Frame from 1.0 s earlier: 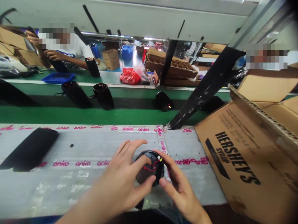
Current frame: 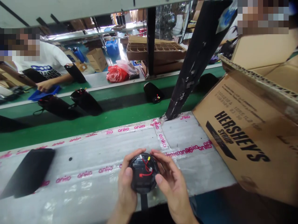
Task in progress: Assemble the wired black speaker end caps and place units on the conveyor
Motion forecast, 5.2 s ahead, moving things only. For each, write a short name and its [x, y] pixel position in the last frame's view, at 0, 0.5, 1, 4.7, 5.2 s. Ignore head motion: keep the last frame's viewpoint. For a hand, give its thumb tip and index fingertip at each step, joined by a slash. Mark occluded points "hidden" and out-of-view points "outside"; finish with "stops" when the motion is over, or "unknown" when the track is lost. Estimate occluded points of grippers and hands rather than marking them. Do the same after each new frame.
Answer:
black cylindrical speaker body: [142, 174] [143, 171] [143, 170] [86, 101] [86, 101]
black end cap ring with strap: [143, 172] [142, 167] [140, 170] [78, 91] [78, 91]
black cylindrical speaker body: [152, 93] [152, 93] [152, 93] [142, 139] [140, 180]
left hand: [130, 166]/[140, 154] [129, 165]/[133, 160] [141, 187]/[133, 156] [142, 146]/[137, 121] [150, 192]/[137, 148]

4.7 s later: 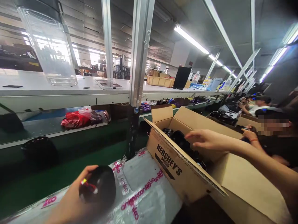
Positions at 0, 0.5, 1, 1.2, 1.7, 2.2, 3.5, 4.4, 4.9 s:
black cylindrical speaker body: [99, 189] outside outside outside outside outside outside outside outside
black end cap ring with strap: hidden hidden [144, 199] [141, 193] [125, 221] [132, 204] [118, 220] outside outside
left hand: [98, 198]/[96, 170] outside/[92, 204] outside/[91, 210] outside/[92, 216] outside [98, 221]/outside outside outside outside/[84, 219]

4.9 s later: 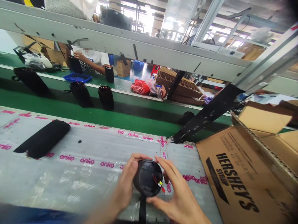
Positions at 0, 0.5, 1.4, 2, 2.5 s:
black cylindrical speaker body: [147, 179] [151, 177] [156, 178] [156, 178] [155, 180]
left hand: [135, 160]/[147, 159] [146, 175]/[149, 161] [141, 166]/[143, 167] [138, 169]/[143, 163] [145, 171]/[156, 164]
right hand: [151, 195]/[153, 158] [156, 204]/[153, 161] [161, 184]/[159, 169] [161, 182]/[161, 168] [158, 195]/[160, 170]

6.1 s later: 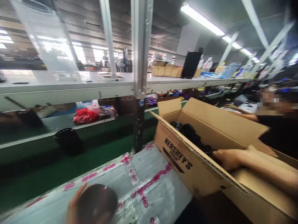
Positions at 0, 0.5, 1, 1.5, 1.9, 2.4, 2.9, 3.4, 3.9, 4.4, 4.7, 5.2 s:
black cylindrical speaker body: hidden [97, 213] [96, 214] [102, 213] [97, 216] [96, 215] [101, 207] [99, 216] [99, 219] [101, 218] outside [100, 222]
black end cap ring with strap: hidden hidden [161, 200] [150, 188] [137, 217] [141, 193] [126, 200] [126, 200] [120, 184] [122, 196] stops

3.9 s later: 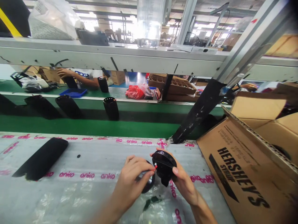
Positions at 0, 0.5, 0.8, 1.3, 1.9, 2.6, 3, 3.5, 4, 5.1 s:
black end cap ring with strap: [164, 163] [165, 174] [165, 174] [165, 175] [167, 177] [159, 184] [150, 179] stops
left hand: [151, 170]/[155, 172] [152, 170]/[153, 173] [150, 171]/[152, 172] [152, 175]/[156, 177] [152, 172]/[154, 177] [146, 197]/[149, 170] [150, 190]/[141, 161] [139, 170]/[149, 163] [137, 173]/[141, 166] [140, 168]/[151, 164]
right hand: [172, 165]/[159, 151] [166, 178]/[160, 156] [168, 181]/[158, 158] [166, 179]/[159, 159] [167, 187]/[159, 161] [151, 204]/[156, 164] [146, 195]/[154, 167] [159, 187]/[156, 167] [160, 181]/[157, 170] [156, 196]/[158, 170]

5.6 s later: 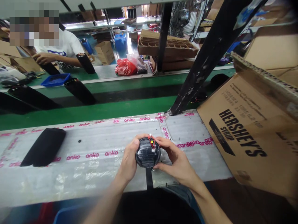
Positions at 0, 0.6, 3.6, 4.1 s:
black cylindrical speaker body: [147, 154] [146, 154] [126, 85] [125, 86]
black end cap ring with strap: [148, 152] [147, 152] [124, 78] [122, 77]
left hand: [137, 139]/[149, 137] [138, 138]/[149, 137] [130, 86]/[128, 84] [48, 129]/[36, 134]
right hand: [153, 165]/[155, 142] [151, 167]/[154, 142] [189, 119]/[188, 117] unknown

